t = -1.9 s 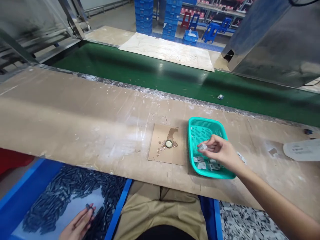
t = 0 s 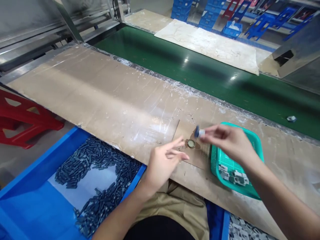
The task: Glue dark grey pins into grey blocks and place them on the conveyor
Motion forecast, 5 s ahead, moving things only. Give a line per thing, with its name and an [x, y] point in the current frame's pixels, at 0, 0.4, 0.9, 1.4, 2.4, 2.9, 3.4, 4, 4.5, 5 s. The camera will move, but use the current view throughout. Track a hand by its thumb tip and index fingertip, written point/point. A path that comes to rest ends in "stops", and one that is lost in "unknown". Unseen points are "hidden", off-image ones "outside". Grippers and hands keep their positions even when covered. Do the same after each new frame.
light grey block: [202, 133] [251, 96] [279, 121] stops
dark grey pin: [197, 132] [247, 96] [278, 124] stops
light grey block: hidden hidden hidden [233, 166] [196, 139] [190, 143] [190, 144] [186, 161] [216, 116] [278, 111]
dark grey pin: hidden hidden hidden hidden [148, 171] [156, 174] [164, 166] [180, 160] [211, 115] [276, 112]
left hand: [183, 153]/[180, 138] [99, 155]/[85, 149] [120, 161]/[116, 154] unknown
right hand: [203, 133]/[205, 131] [248, 96]/[251, 96] [225, 167]/[216, 161] [231, 164]/[224, 165] [197, 140]/[191, 132] [195, 145]/[193, 142] [195, 147]/[195, 143] [193, 169]/[193, 161] [215, 118]/[216, 116] [255, 100]/[252, 104]

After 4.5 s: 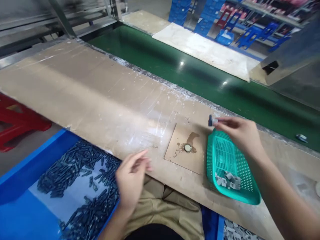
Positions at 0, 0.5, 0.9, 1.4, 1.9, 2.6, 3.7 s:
light grey block: [215, 121] [277, 120] stops
dark grey pin: [210, 121] [275, 121] stops
light grey block: hidden hidden hidden [232, 165] [226, 157] [192, 148] [200, 169]
dark grey pin: hidden hidden hidden [107, 163] [105, 164] [121, 173] [191, 166]
left hand: [150, 157]/[147, 149] [118, 158]/[115, 154] [119, 161]/[119, 161] [107, 160]/[103, 163] [106, 165]/[106, 163] [124, 175]/[121, 172] [196, 169]/[190, 162]
right hand: [213, 123]/[214, 121] [250, 106]/[247, 110] [222, 177]/[213, 167] [234, 166]/[222, 158] [227, 160]/[223, 152] [196, 151]/[191, 148] [200, 175]/[202, 170]

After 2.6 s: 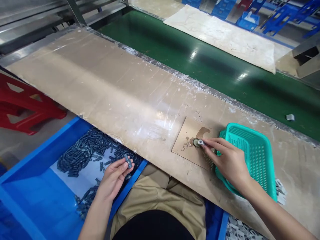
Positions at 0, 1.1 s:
light grey block: [201, 142] [210, 164]
dark grey pin: [128, 161] [200, 160]
left hand: [131, 163]/[128, 160] [206, 163]/[199, 156]
right hand: [205, 146]/[200, 142] [210, 169]/[211, 165]

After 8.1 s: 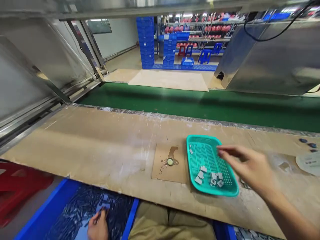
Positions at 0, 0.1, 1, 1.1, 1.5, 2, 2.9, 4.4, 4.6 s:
light grey block: hidden hidden [176, 163] [170, 164] [152, 163] [149, 165] [143, 171] [191, 117] [197, 121]
dark grey pin: [98, 217] [104, 210] [125, 195] [128, 191] [135, 185] [132, 189] [134, 181] [191, 119] [198, 123]
left hand: [104, 205]/[101, 211] [110, 202]/[105, 209] [126, 196]/[127, 191] [126, 193]/[130, 189] [146, 190]/[139, 181] [146, 195]/[143, 186] [153, 181]/[154, 179] [88, 214]/[89, 213] [112, 216]/[113, 211]
right hand: [221, 150]/[217, 147] [206, 168]/[202, 161] [196, 156]/[190, 153] [189, 156]/[185, 151] [173, 161]/[170, 159] [172, 163]/[170, 157] [170, 170]/[170, 163] [196, 111]/[198, 113] [205, 119]/[204, 119]

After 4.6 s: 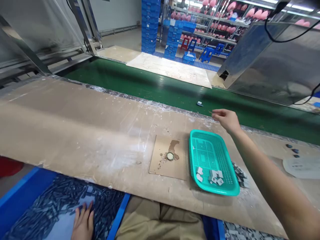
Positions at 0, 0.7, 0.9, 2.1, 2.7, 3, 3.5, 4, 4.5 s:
light grey block: hidden [201, 170] [202, 170] [170, 157] [172, 173] [170, 176] [170, 168] [175, 166] [185, 180]
dark grey pin: hidden hidden [85, 211] [137, 185] [152, 176] [155, 176] [159, 168] [163, 163] [174, 172]
right hand: [212, 114]/[210, 114] [204, 170]/[197, 169] [204, 171]/[200, 170] [173, 159]/[173, 156] [174, 178]/[175, 168] [174, 182]/[175, 173] [174, 173]/[174, 166] [178, 168]/[179, 161] [193, 187]/[183, 175]

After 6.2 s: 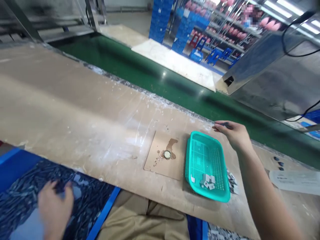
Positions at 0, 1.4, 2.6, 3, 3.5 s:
dark grey pin: [223, 124] [223, 134] stops
light grey block: hidden [207, 169] [172, 155] [175, 174] [173, 179]
dark grey pin: hidden [70, 196] [142, 185] [161, 171] [164, 176]
right hand: [213, 125]/[214, 125] [206, 170]/[202, 167] [173, 158]/[173, 153] [175, 180]/[175, 169] [174, 189]/[174, 175]

